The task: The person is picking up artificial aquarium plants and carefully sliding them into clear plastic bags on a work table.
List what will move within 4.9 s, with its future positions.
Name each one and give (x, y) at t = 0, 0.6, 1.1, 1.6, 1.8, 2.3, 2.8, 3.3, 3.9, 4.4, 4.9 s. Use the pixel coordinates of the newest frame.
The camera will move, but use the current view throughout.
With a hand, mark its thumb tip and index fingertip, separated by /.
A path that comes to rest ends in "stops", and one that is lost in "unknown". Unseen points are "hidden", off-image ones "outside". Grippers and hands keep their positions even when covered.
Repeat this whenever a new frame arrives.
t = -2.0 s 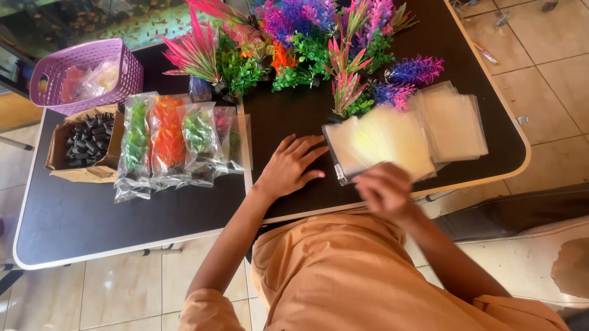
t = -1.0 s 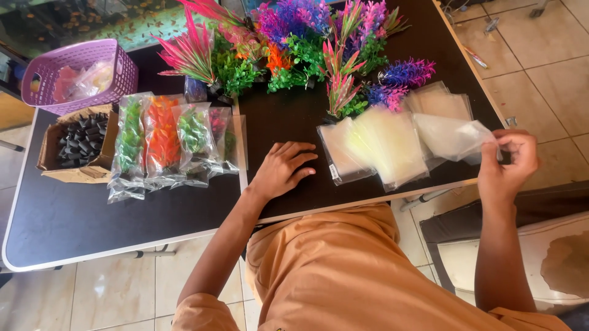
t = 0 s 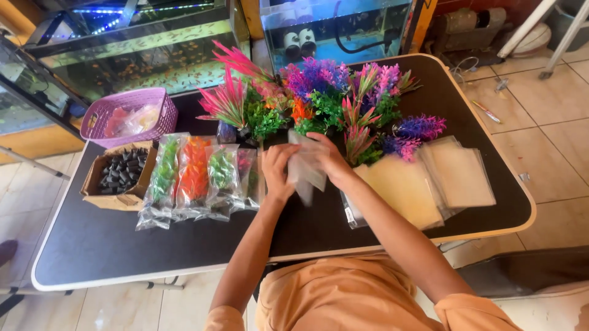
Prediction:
clear plastic bag: (306, 165) (302, 149) (311, 199) (316, 206) (317, 206) (306, 171) (314, 145) (319, 130) (296, 160) (298, 155) (289, 155)
left hand: (297, 157)/(302, 148) (293, 149)/(294, 147) (298, 151)/(292, 149) (304, 158)/(288, 162) (304, 155)/(296, 148) (300, 173)/(292, 138) (290, 163)/(283, 144) (278, 151)/(272, 135) (291, 174)/(301, 138) (288, 165)/(296, 147) (286, 150)/(283, 141)
right hand: (311, 154)/(308, 131) (319, 147)/(307, 135) (297, 163)/(303, 137) (303, 164)/(297, 148) (305, 162)/(301, 142) (334, 137)/(341, 138) (370, 124)/(374, 126) (371, 122)/(381, 124) (308, 161)/(307, 159) (319, 150)/(325, 150) (319, 148)/(316, 147)

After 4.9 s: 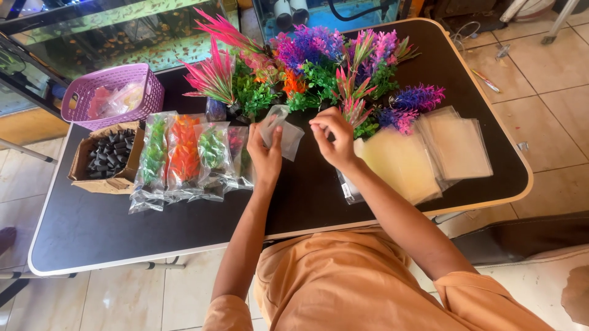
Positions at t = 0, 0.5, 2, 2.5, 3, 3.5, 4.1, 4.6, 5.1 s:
clear plastic bag: (283, 131) (275, 133) (283, 133) (284, 131) (286, 134) (286, 135) (306, 153) stops
blue and magenta artificial plant: (418, 97) (418, 97) (324, 102) (325, 103) (324, 105) (313, 107) (308, 108) stops
left hand: (278, 126)/(276, 117) (284, 129)/(274, 131) (291, 136)/(281, 121) (293, 137)/(284, 121) (301, 138)/(289, 121) (296, 134)/(289, 127) (308, 141)/(304, 136) (306, 140)/(303, 132) (306, 140)/(303, 131)
right hand: (313, 124)/(310, 122) (437, 101)/(419, 72) (335, 94)/(333, 94) (336, 91)/(335, 94) (330, 98)/(333, 95) (314, 126)/(324, 85) (311, 118)/(320, 88) (312, 120)/(320, 93) (308, 121)/(316, 96)

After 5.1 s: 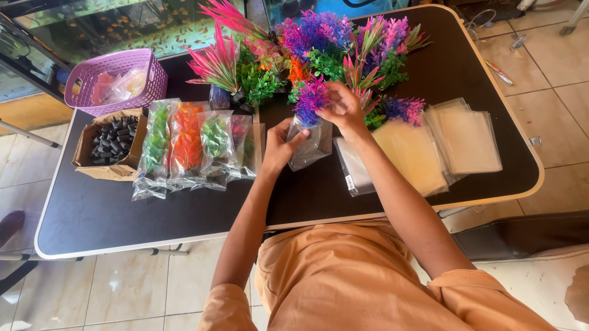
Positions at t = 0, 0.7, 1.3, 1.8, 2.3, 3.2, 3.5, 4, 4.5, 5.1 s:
clear plastic bag: (311, 144) (311, 144) (311, 144) (310, 156) stops
left hand: (310, 131)/(307, 122) (311, 131)/(306, 116) (310, 128)/(304, 116) (318, 136)/(316, 130) (327, 153)/(320, 127) (320, 139)/(311, 120) (315, 133)/(305, 115) (313, 132)/(302, 114) (313, 136)/(301, 115) (313, 128)/(303, 109)
right hand: (313, 112)/(321, 85) (309, 116)/(315, 91) (308, 120)/(312, 91) (310, 124)/(310, 90) (314, 111)/(327, 84) (312, 119)/(322, 76) (312, 118)/(324, 75) (310, 119)/(324, 84) (311, 114)/(335, 77) (312, 119)/(321, 88)

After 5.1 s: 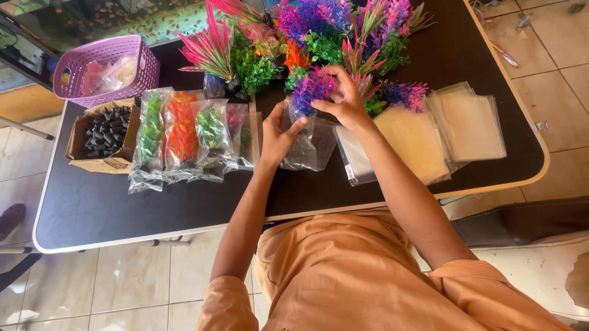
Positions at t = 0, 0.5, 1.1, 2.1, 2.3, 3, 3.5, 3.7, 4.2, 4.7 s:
blue and magenta artificial plant: (313, 91) (307, 99) (309, 97) (313, 110) (313, 108) (311, 105) (310, 107) (309, 107) (301, 104) (311, 116)
left hand: (312, 117)/(300, 97) (308, 117)/(302, 103) (311, 119)/(303, 101) (312, 128)/(315, 117) (311, 124)/(311, 111) (315, 127)/(300, 98) (314, 127)/(298, 97) (314, 126)/(298, 97) (315, 131)/(294, 102) (322, 139)/(314, 125)
right hand: (310, 107)/(318, 74) (305, 123)/(303, 82) (309, 111)/(315, 93) (312, 126)/(307, 97) (310, 123)/(306, 98) (304, 114)/(312, 106) (303, 117)/(310, 108) (302, 120)/(307, 110) (303, 118)/(306, 106) (314, 133)/(302, 105)

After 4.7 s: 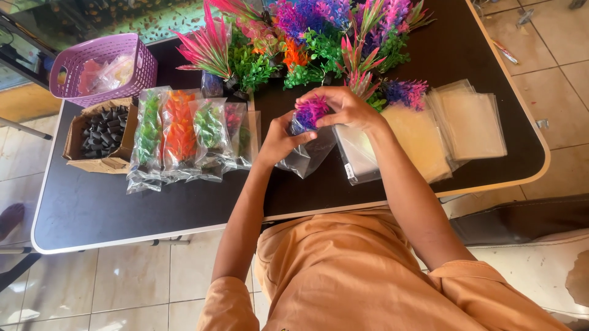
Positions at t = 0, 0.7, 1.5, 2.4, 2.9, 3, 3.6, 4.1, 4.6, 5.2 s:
clear plastic bag: (307, 150) (311, 144) (305, 144) (301, 133) (303, 138) (301, 138) (303, 132) (302, 130) (306, 136) (305, 140)
blue and magenta artificial plant: (310, 113) (311, 111) (313, 105) (317, 113) (318, 118) (316, 120) (316, 120) (322, 123) (327, 127) (319, 138)
left hand: (322, 137)/(313, 123) (313, 130)/(296, 102) (316, 139)/(308, 98) (331, 131)/(305, 100) (324, 132)/(305, 111) (323, 134)/(307, 110) (338, 141)/(314, 103) (334, 137)/(310, 100) (341, 149)/(321, 112) (343, 146)/(325, 118)
right hand: (314, 130)/(301, 103) (303, 117)/(305, 105) (307, 107)/(313, 93) (315, 113)/(320, 105) (317, 117)/(325, 114) (309, 128)/(315, 110) (324, 123)/(323, 123) (337, 145)/(318, 120) (340, 123)/(332, 122) (327, 131)/(324, 137)

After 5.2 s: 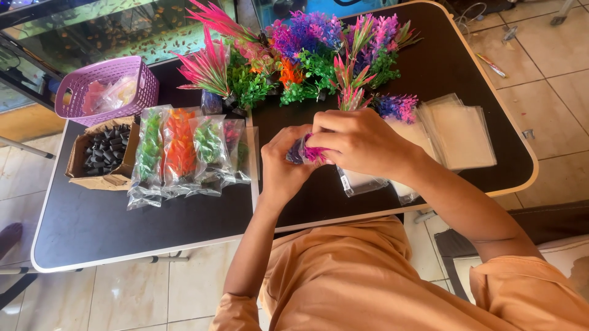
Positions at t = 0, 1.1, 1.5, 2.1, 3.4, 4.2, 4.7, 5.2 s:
clear plastic bag: (298, 152) (305, 156) (302, 156) (319, 157) (320, 175) (305, 161) (327, 192) (343, 206)
blue and magenta artificial plant: (312, 150) (310, 154) (301, 156) (319, 157) (315, 163) (305, 166) (329, 193) (345, 210)
left hand: (335, 157)/(317, 131) (334, 161)/(313, 120) (307, 143)/(284, 133) (320, 147)/(310, 140) (312, 163)/(310, 160) (311, 153)/(297, 148) (310, 179)/(307, 165) (286, 178)/(301, 170)
right hand: (319, 143)/(316, 148) (322, 148)/(320, 156) (321, 154)/(305, 120) (318, 151)/(312, 128) (318, 149)/(326, 153) (320, 189)/(309, 110) (345, 222)/(339, 215) (366, 241)/(347, 240)

